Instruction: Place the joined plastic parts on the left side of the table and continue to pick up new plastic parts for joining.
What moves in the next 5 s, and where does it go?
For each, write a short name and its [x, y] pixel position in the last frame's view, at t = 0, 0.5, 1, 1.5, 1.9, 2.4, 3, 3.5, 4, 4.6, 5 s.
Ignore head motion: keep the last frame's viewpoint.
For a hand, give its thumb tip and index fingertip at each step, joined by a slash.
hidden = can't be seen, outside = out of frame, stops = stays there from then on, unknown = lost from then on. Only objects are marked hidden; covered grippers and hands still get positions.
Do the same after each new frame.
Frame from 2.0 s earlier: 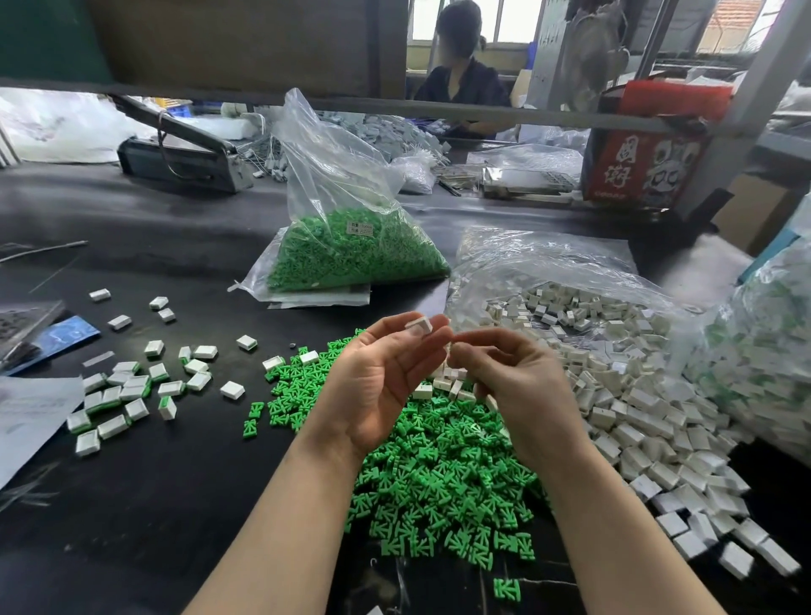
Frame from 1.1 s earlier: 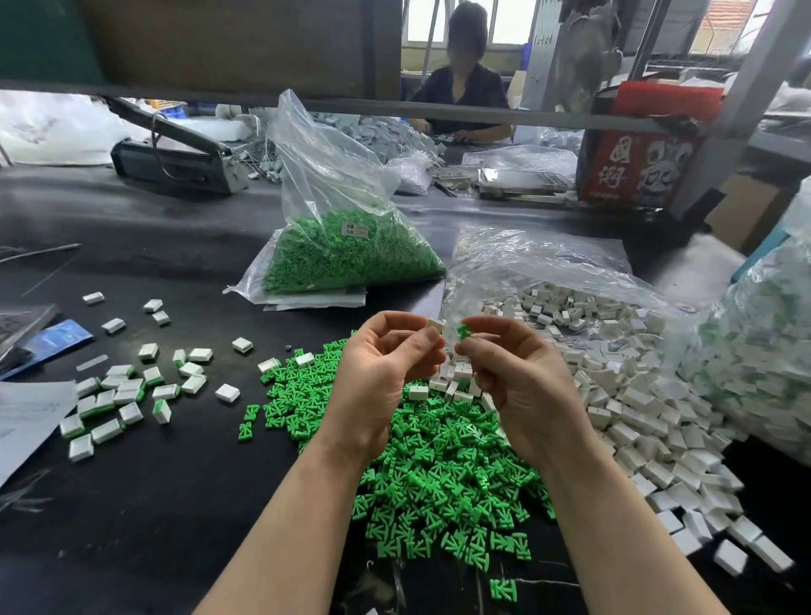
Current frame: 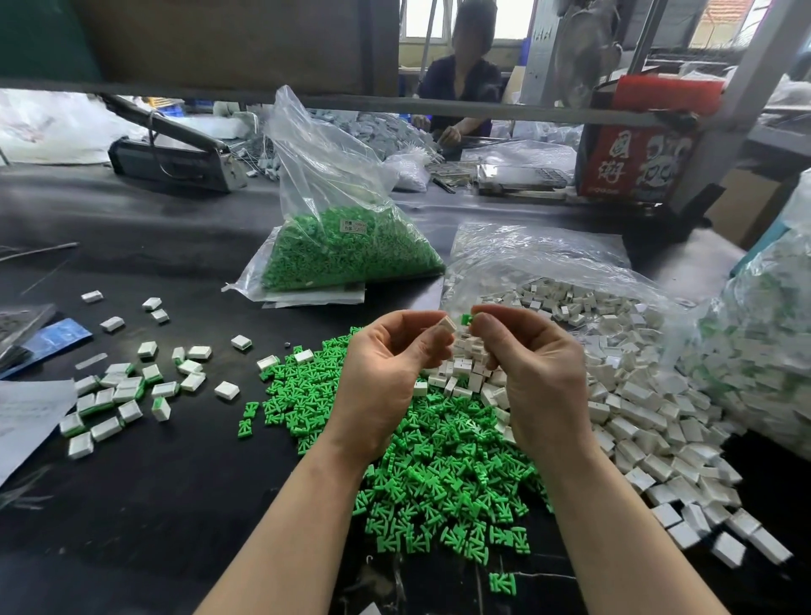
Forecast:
white plastic housing: [447, 325] [447, 335] [439, 343] [444, 346] [444, 348] hidden hidden hidden hidden [434, 339] [430, 333]
green plastic clip: [466, 320] [453, 334] [449, 343] [450, 347] [450, 350] hidden hidden [439, 329] [440, 326] [438, 336] [434, 329]
left hand: [450, 333]/[450, 320] [451, 340]/[452, 328] [447, 351]/[444, 342] [450, 343]/[450, 368] [447, 348]/[465, 343] [447, 354]/[465, 359] [443, 356]/[456, 371] [430, 329]/[438, 359] [432, 330]/[448, 354] [428, 337]/[444, 334] [433, 343]/[433, 321]
right hand: [476, 320]/[476, 311] [456, 336]/[458, 324] [453, 345]/[453, 334] [450, 340]/[455, 368] [453, 337]/[432, 373] [449, 349]/[459, 384] [441, 351]/[437, 388] [441, 346]/[442, 334] [440, 342]/[443, 339] [434, 348]/[440, 335] [437, 346]/[433, 334]

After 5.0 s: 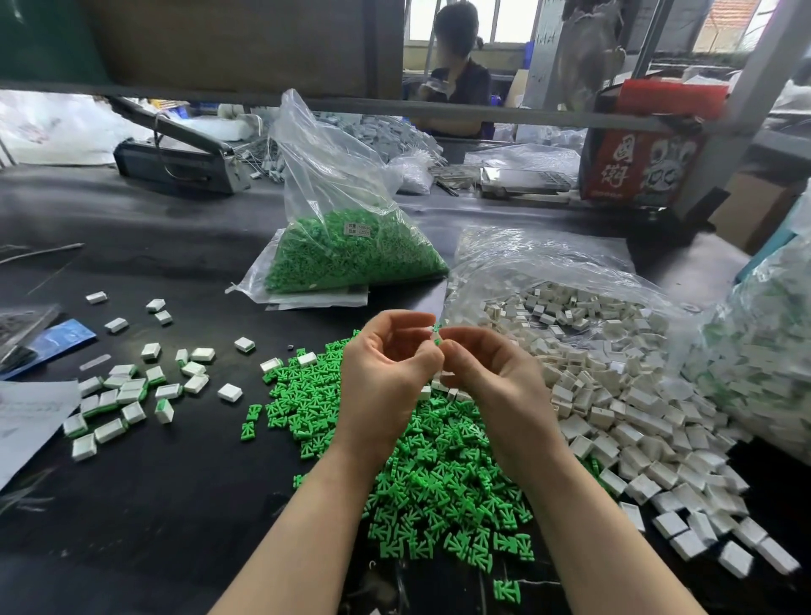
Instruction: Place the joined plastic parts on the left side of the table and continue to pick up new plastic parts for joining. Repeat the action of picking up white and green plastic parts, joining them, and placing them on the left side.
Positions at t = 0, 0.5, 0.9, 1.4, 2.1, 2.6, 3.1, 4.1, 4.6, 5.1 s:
white plastic housing: [435, 337] [436, 344] [435, 348] hidden hidden [447, 337] [420, 324] [220, 358] stops
green plastic clip: [438, 334] [443, 342] [443, 344] hidden hidden [454, 338] [425, 318] [220, 364] stops
white plastic housing: [421, 392] [421, 392] [421, 392] [421, 392] [421, 392] [421, 392] [421, 392] [421, 392] [421, 385] [424, 349]
green plastic clip: hidden hidden hidden hidden hidden hidden hidden hidden [430, 401] [450, 348]
left hand: [437, 347]/[437, 325] [440, 347]/[445, 327] [440, 350]/[447, 327] [439, 358]/[430, 344] [448, 363]/[434, 352] [450, 344]/[438, 329] [416, 325]/[412, 315] [414, 362]/[418, 348] [424, 382]/[424, 378] [438, 359]/[423, 342]
right hand: [442, 350]/[437, 338] [447, 351]/[433, 336] [443, 351]/[427, 362] [440, 349]/[416, 374] [444, 345]/[426, 379] [455, 336]/[436, 377] [466, 330]/[445, 378] [412, 418]/[418, 391] [425, 406]/[425, 400] [451, 355]/[456, 345]

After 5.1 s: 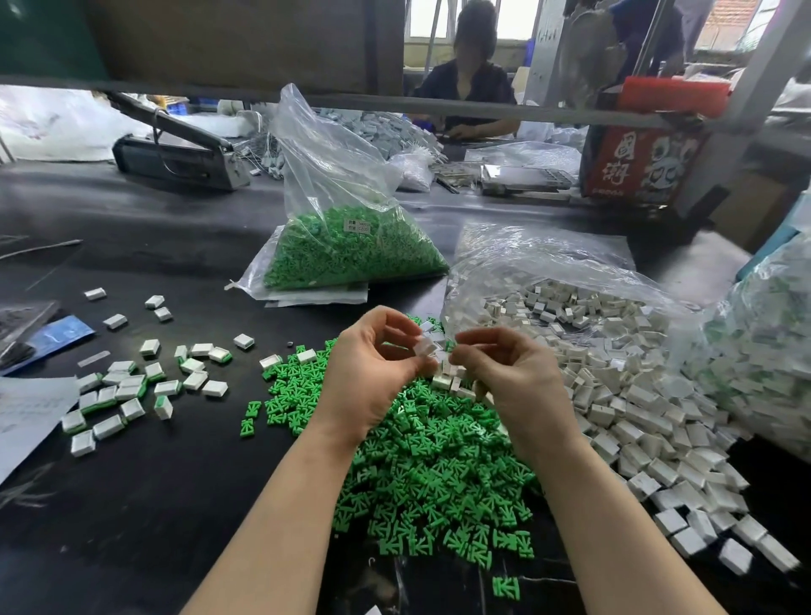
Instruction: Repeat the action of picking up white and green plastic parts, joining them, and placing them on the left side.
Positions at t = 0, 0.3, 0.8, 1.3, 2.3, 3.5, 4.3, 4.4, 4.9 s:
white plastic housing: [424, 346] [426, 341] [440, 342] [443, 340] [450, 336] [446, 340] [448, 347] [449, 347] hidden
green plastic clip: [450, 345] [452, 337] [459, 336] [465, 338] [460, 334] [452, 337] [454, 350] [457, 350] hidden
left hand: [438, 356]/[423, 339] [447, 359]/[435, 330] [457, 358]/[448, 332] [444, 344]/[447, 331] [448, 336]/[466, 347] [437, 340]/[453, 336] [446, 341]/[450, 376] [446, 341]/[453, 375] [446, 354]/[473, 367]
right hand: [451, 352]/[456, 342] [460, 350]/[454, 326] [461, 342]/[459, 334] [473, 340]/[470, 330] [467, 331]/[470, 325] [453, 342]/[456, 336] [455, 342]/[464, 376] [462, 340]/[464, 372] [452, 351]/[462, 383]

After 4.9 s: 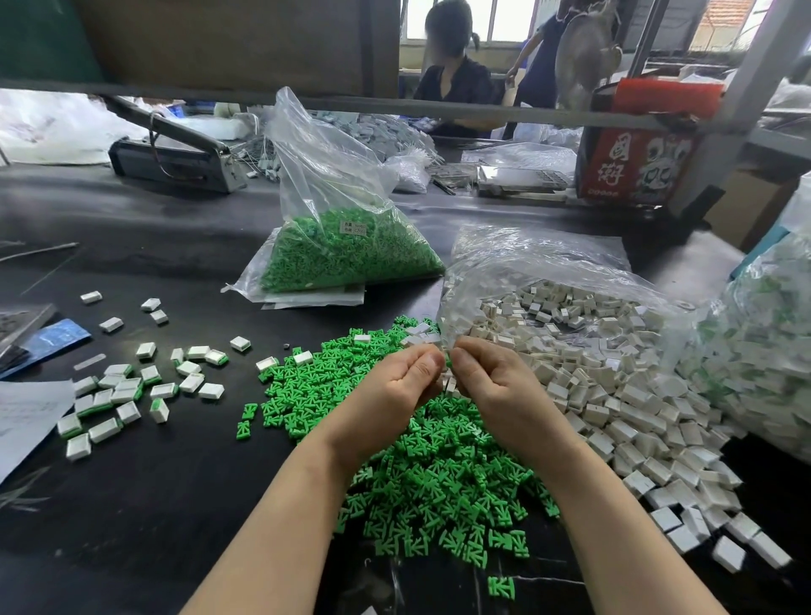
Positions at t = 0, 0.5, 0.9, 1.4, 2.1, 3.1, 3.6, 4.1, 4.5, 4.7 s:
left hand: [441, 355]/[467, 367] [442, 340]/[451, 362] [440, 345]/[450, 367] [440, 337]/[458, 361] [438, 330]/[461, 352] [455, 334]/[461, 307] [438, 337]/[445, 313] [432, 340]/[438, 307] [437, 343]/[441, 325] [435, 350]/[433, 326]
right hand: [447, 352]/[457, 384] [446, 338]/[446, 371] [445, 343]/[442, 374] [449, 333]/[434, 365] [453, 332]/[442, 344] [463, 329]/[440, 335] [446, 340]/[429, 325] [440, 345]/[424, 335] [435, 346]/[422, 343] [434, 339]/[414, 360]

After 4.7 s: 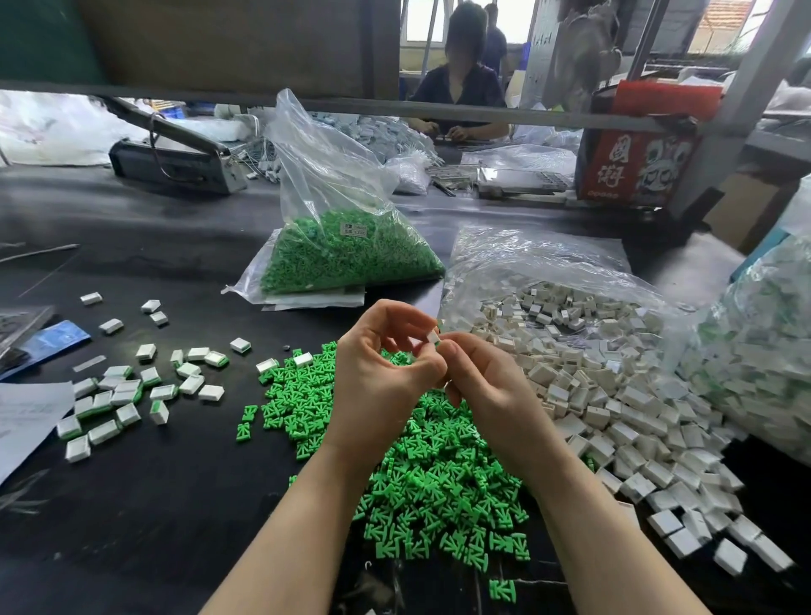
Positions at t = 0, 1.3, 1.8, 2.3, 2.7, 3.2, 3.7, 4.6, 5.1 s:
white plastic housing: [433, 337] hidden hidden [451, 340] [398, 315] [282, 344] [187, 369] stops
green plastic clip: [437, 331] hidden hidden [460, 334] [405, 310] [287, 345] [190, 375] stops
white plastic housing: hidden hidden hidden hidden [428, 367] [428, 367] [428, 367] [418, 356] [408, 323]
left hand: [436, 352]/[434, 329] [444, 362]/[436, 352] [445, 365]/[437, 355] [451, 345]/[446, 324] [399, 318]/[398, 309] [216, 340]/[221, 338] [304, 325]/[310, 315] [412, 343]/[409, 341] [406, 337]/[408, 316]
right hand: [435, 341]/[415, 362] [443, 337]/[427, 368] [446, 336]/[425, 364] [469, 329]/[448, 382] [476, 326]/[462, 373] [457, 355]/[461, 394] [441, 387]/[441, 361] [412, 392]/[411, 372] [414, 395]/[411, 381]

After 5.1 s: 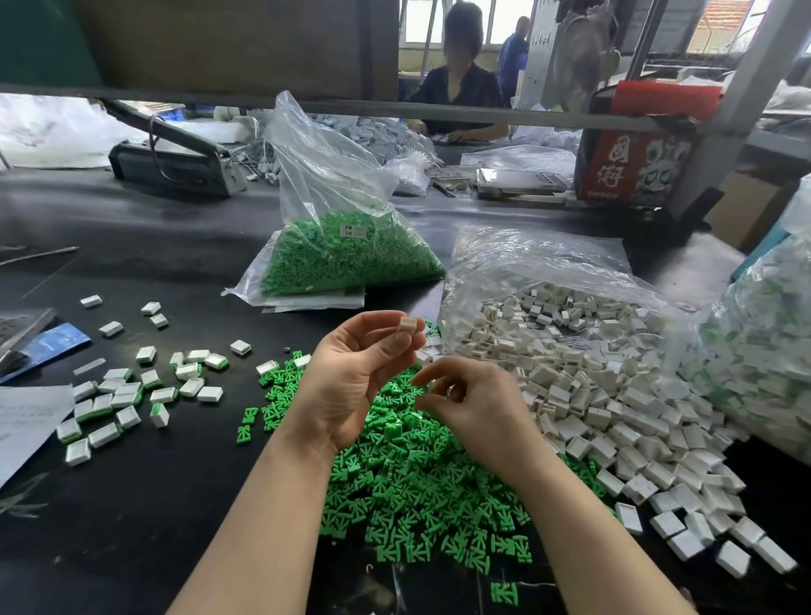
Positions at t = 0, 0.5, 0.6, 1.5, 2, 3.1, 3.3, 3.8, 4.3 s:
white plastic housing: [408, 325] [420, 331] [423, 331] [431, 330] [436, 341] [442, 354] [445, 357] hidden hidden
green plastic clip: [419, 391] [458, 333] [457, 333] [451, 333] [443, 340] [451, 353] [450, 356] hidden hidden
left hand: [406, 339]/[408, 318] [420, 339]/[421, 325] [423, 338]/[423, 325] [428, 336]/[427, 324] [435, 347]/[437, 329] [440, 356]/[437, 362] [443, 354]/[448, 382] [459, 348]/[470, 369] [456, 351]/[470, 372]
right hand: [414, 397]/[411, 382] [460, 345]/[458, 324] [466, 345]/[463, 327] [455, 341]/[450, 323] [445, 349]/[446, 339] [453, 345]/[457, 367] [452, 345]/[454, 378] [464, 338]/[463, 378] [460, 341]/[461, 382]

